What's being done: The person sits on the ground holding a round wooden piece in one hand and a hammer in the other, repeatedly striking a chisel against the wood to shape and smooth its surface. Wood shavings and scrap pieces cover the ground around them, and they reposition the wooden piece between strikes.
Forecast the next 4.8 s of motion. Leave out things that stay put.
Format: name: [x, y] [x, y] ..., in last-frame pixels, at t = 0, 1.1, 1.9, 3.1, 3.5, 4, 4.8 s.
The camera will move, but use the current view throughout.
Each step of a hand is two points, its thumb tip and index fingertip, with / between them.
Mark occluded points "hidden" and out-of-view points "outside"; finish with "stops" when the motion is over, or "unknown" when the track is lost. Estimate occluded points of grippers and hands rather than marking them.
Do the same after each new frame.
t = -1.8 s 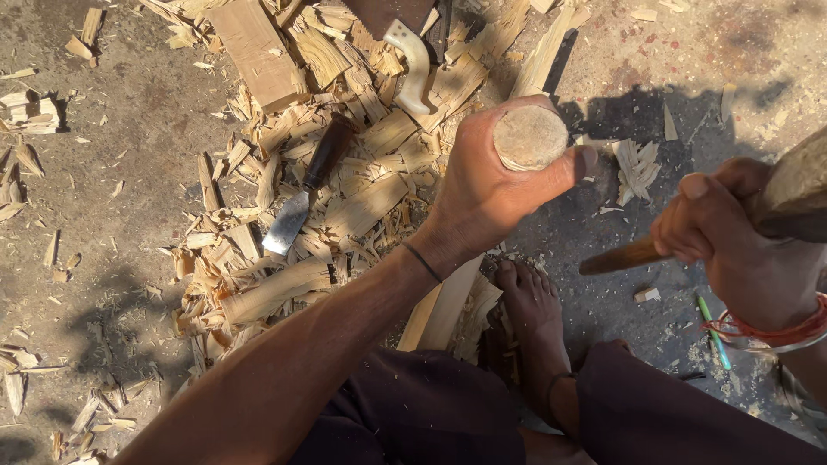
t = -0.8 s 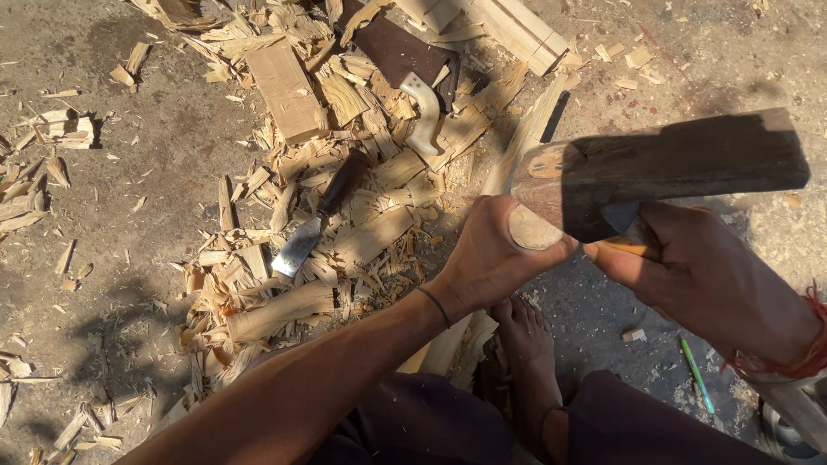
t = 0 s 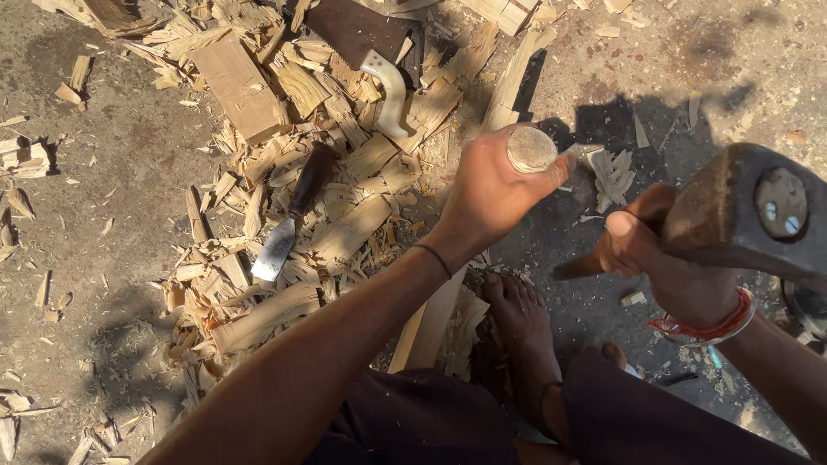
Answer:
chisel with thick round pale wooden handle: [530, 151] [489, 153] [496, 160] [490, 180] [486, 202] [480, 187] [466, 156]
adze-style hammer with wooden handle: [704, 226] [708, 250] [705, 248] [762, 268] [582, 146] [593, 195] [728, 233]
left hand: [587, 180]/[567, 181] [549, 161]/[517, 187] [554, 174]/[518, 200] [536, 192]/[514, 193] [535, 210]/[515, 189] [552, 226]/[544, 194] [532, 140]/[507, 156]
right hand: [619, 228]/[634, 246] [628, 231]/[642, 256] [632, 230]/[644, 256] [560, 214]/[576, 186] [555, 216]/[573, 204] [586, 238]/[587, 217] [646, 213]/[655, 248]

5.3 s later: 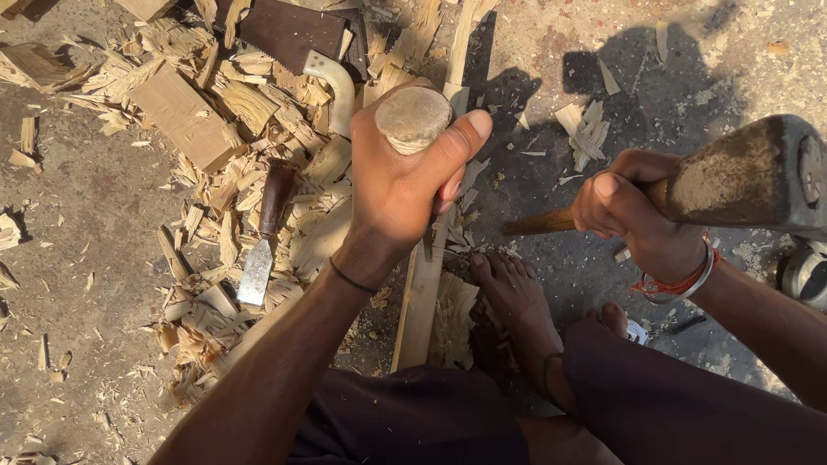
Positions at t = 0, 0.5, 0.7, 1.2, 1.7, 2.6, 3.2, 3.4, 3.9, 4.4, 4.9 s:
chisel with thick round pale wooden handle: [413, 121] [411, 144] [400, 138] [431, 160] [451, 183] [460, 115] [466, 77] [447, 48] [450, 51] [454, 55] [448, 51]
adze-style hammer with wooden handle: [691, 191] [681, 196] [678, 192] [681, 195] [679, 197] [622, 170] [687, 171] [687, 173] [670, 154] [661, 178] [666, 184]
left hand: [464, 127]/[439, 154] [479, 131]/[451, 156] [467, 120]/[443, 144] [497, 147]/[467, 161] [515, 178]/[487, 178] [537, 225]/[517, 199] [500, 53]/[490, 71] [482, 52]/[464, 82] [490, 45]/[458, 67] [490, 30]/[452, 61] [484, 24]/[455, 54]
right hand: [605, 180]/[622, 213] [599, 183]/[620, 216] [601, 182]/[622, 213] [604, 184]/[619, 216] [600, 187]/[611, 215] [614, 192]/[614, 159] [594, 173]/[615, 198] [598, 173]/[626, 203] [586, 162]/[610, 192] [580, 183]/[588, 203] [584, 188]/[592, 209]

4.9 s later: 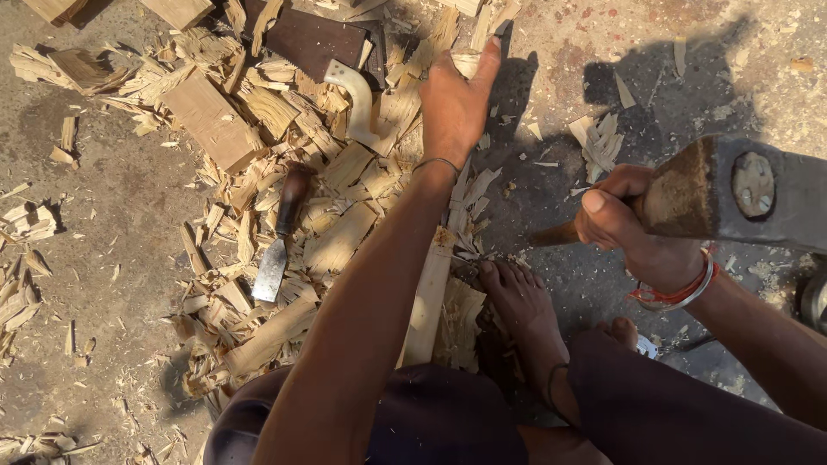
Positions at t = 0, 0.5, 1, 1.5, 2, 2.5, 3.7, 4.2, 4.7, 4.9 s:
chisel with thick round pale wooden handle: [465, 63] [463, 62] [456, 70] [470, 126] [499, 201] [503, 201] [500, 70] [461, 62] [453, 64] [475, 63]
adze-style hammer with wooden handle: [678, 200] [681, 209] [685, 236] [682, 237] [666, 210] [700, 192] [699, 212] [703, 206] [705, 225] [688, 180]
left hand: [501, 38]/[472, 66] [503, 33]/[470, 70] [540, 62]/[514, 89] [535, 133]/[503, 147] [546, 233]/[527, 216] [536, 231]/[528, 193] [509, 86]/[501, 104] [511, 59]/[486, 80] [494, 50]/[470, 72] [506, 35]/[474, 64]
right hand: [596, 201]/[603, 222] [596, 203]/[612, 231] [597, 219]/[613, 245] [593, 222]/[617, 252] [638, 187]/[653, 210] [463, 323]/[462, 306] [607, 201]/[633, 227] [615, 199]/[640, 225] [612, 206]/[635, 235] [604, 187]/[629, 214]

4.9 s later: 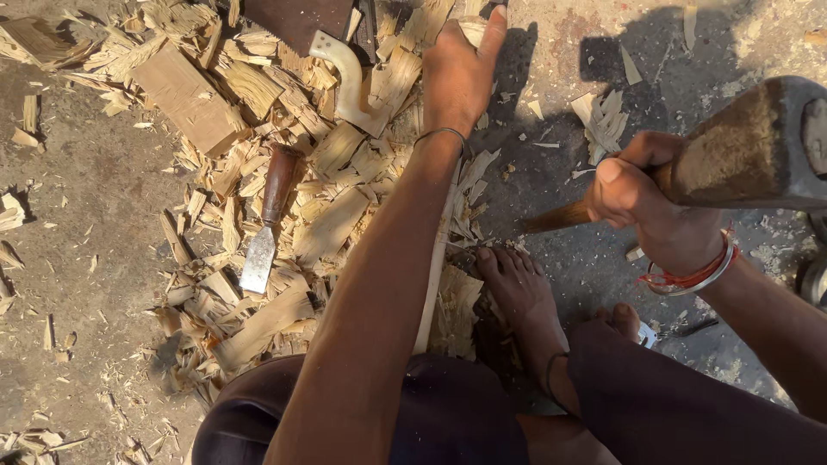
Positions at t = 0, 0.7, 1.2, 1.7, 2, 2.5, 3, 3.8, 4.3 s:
chisel with thick round pale wooden handle: [473, 32] [456, 31] [460, 25] [437, 70] [507, 165] [494, 154] [494, 60] [462, 32] [466, 42]
adze-style hammer with wooden handle: [704, 161] [698, 195] [703, 202] [699, 194] [704, 193] [644, 114] [688, 170] [700, 164] [704, 158]
left hand: [507, 0]/[472, 33] [480, 10]/[473, 69] [495, 8]/[480, 69] [502, 64]/[483, 90] [551, 192]/[534, 163] [534, 185]/[535, 159] [524, 88]/[512, 103] [508, 39]/[491, 67] [514, 31]/[494, 70]
right hand: [613, 168]/[638, 197] [604, 186]/[618, 214] [608, 192]/[620, 221] [614, 183]/[631, 213] [620, 182]/[632, 210] [618, 168]/[627, 147] [599, 178]/[627, 201] [601, 173]/[625, 199] [610, 167]/[641, 198]

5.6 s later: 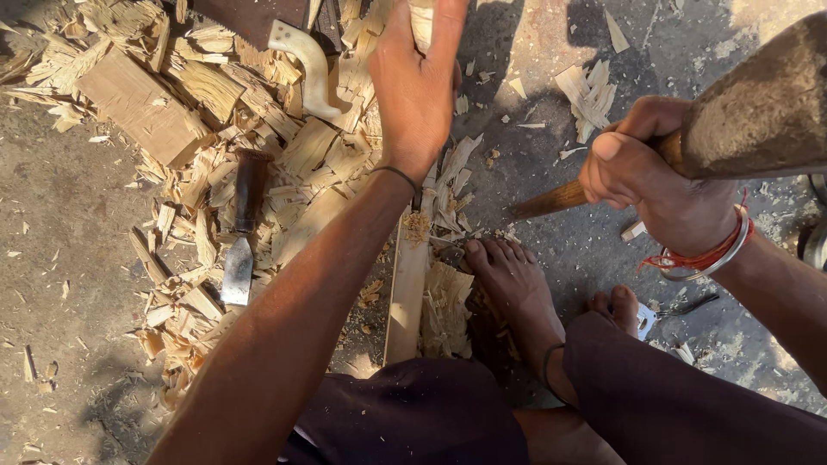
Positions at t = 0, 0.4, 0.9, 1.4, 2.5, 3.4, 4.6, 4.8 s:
chisel with thick round pale wooden handle: [421, 23] [375, 8] [431, 30] outside [460, 29] [467, 93] [462, 126] [477, 100]
adze-style hammer with wooden handle: [704, 139] [694, 149] [698, 146] [712, 157] [706, 160] [689, 173] [586, 72] [778, 199]
left hand: [452, 1]/[448, 44] outside/[426, 40] outside/[467, 61] outside/[441, 12] [472, 66]/[462, 22] [515, 118]/[510, 72] [514, 136]/[505, 95] [516, 136]/[505, 105]
right hand: [610, 140]/[640, 174] [602, 150]/[629, 180] [608, 144]/[626, 175] [614, 149]/[636, 180] [605, 158]/[627, 188] [578, 193]/[588, 214] [584, 151]/[593, 123] [512, 230]/[512, 196]

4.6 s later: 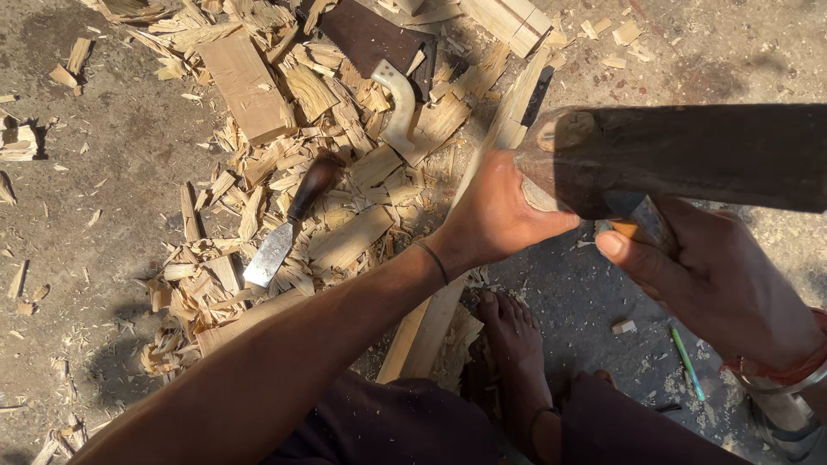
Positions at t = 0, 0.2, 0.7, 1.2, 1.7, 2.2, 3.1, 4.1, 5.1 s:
chisel with thick round pale wooden handle: [539, 195] [554, 180] [535, 228] [542, 140] [544, 211] [562, 207] [498, 346] [563, 179] [561, 163]
adze-style hammer with wooden handle: [640, 187] [755, 332] [668, 204] [717, 277] [723, 293] [724, 271] [661, 250] [704, 286] [740, 315]
left hand: [581, 216]/[581, 184] [579, 217]/[574, 191] [552, 250]/[538, 232] [566, 156]/[553, 146] [589, 238]/[564, 224] [594, 238]/[582, 186] [547, 332]/[533, 304] [585, 212]/[583, 183] [587, 206]/[590, 164]
right hand: [623, 246]/[634, 226] [525, 297]/[534, 267] [614, 249]/[631, 270] [617, 254]/[626, 286] [619, 255]/[624, 291] [511, 310]/[513, 284] [598, 272]/[602, 265] [626, 267]/[627, 294] [491, 313]/[495, 285]

